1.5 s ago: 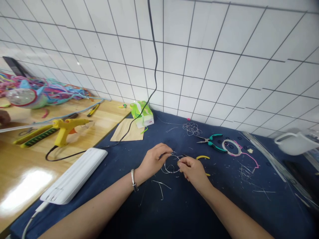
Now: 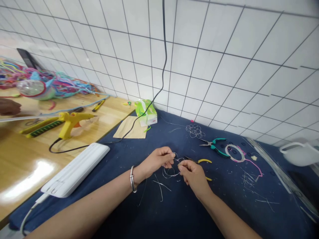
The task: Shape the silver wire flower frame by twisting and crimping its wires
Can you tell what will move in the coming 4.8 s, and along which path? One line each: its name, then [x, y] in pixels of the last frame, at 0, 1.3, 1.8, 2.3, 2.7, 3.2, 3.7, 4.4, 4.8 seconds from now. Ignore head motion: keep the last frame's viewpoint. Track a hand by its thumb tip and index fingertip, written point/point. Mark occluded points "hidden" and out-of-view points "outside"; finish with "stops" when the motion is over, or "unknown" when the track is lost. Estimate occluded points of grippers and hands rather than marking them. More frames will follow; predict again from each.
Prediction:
silver wire flower frame: [172, 167] [172, 169] [170, 171] [170, 174] [169, 175] [166, 177] [166, 178] [169, 174] [169, 174]
left hand: [175, 155]/[174, 159] [172, 158]/[175, 158] [174, 157]/[174, 159] [174, 159]/[173, 163] [174, 161]/[174, 165] [173, 161]/[173, 164] [175, 163]/[174, 166] [176, 160]/[174, 163] [176, 159]/[175, 162]
right hand: [182, 167]/[179, 168] [181, 166]/[179, 166] [180, 167]/[177, 165] [181, 168]/[178, 161] [182, 167]/[178, 166] stops

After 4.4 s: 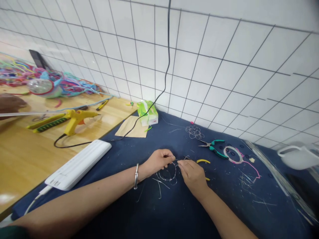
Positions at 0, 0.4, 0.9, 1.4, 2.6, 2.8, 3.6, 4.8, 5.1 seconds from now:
left hand: [175, 157]/[173, 161] [175, 156]/[174, 160] [171, 156]/[173, 159] [169, 154]/[172, 158] [167, 155]/[172, 156] [168, 155]/[172, 158] [168, 155]/[172, 158] [170, 159]/[174, 158] [169, 166]/[174, 161]
right hand: [182, 166]/[177, 162] [182, 165]/[176, 163] [177, 164]/[174, 165] [178, 164]/[175, 165] [173, 170]/[170, 170] [173, 170]/[169, 170] [175, 168]/[171, 169] stops

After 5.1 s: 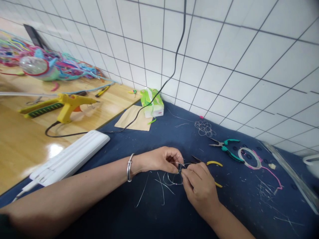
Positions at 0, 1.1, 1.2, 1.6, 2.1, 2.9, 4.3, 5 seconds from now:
left hand: [178, 172]/[184, 165] [178, 170]/[183, 166] [178, 168]/[184, 165] [183, 160]/[184, 160] [182, 160]/[182, 162] [181, 162]/[182, 164] stops
right hand: [186, 175]/[181, 174] [186, 175]/[182, 174] [187, 174]/[183, 175] [189, 171]/[185, 171] [188, 171]/[183, 171] [191, 169]/[187, 166] [190, 169]/[186, 170] [189, 169]/[186, 170]

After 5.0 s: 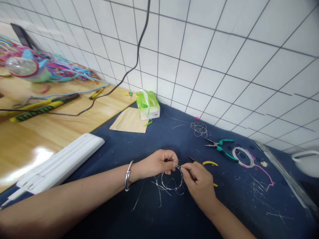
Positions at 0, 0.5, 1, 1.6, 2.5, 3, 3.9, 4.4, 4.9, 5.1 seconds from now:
yellow-handled pliers: [205, 166] [205, 166] [205, 166] [205, 166] [205, 166] [205, 166] [205, 166] [203, 173] [196, 195] [198, 190]
right hand: [185, 170]/[182, 170] [184, 170]/[181, 169] [194, 163]/[187, 162] [195, 163]/[187, 169] [189, 174]/[181, 176] [178, 190]/[173, 181] [184, 186]/[176, 174] [205, 176]/[205, 169] [200, 188]/[195, 202] [200, 186]/[195, 199]

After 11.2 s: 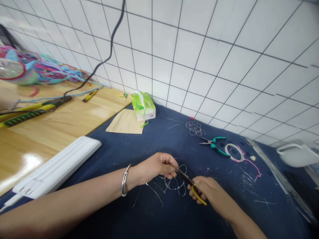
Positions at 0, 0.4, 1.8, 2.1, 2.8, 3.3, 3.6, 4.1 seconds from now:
yellow-handled pliers: [192, 186] [192, 186] [197, 171] [200, 171] stops
right hand: [196, 179]/[190, 191] [195, 180]/[190, 192] [196, 176]/[196, 171] [177, 194]/[181, 199] [183, 189]/[181, 194] [183, 189]/[182, 194] [183, 188]/[183, 195] [184, 188]/[183, 188]

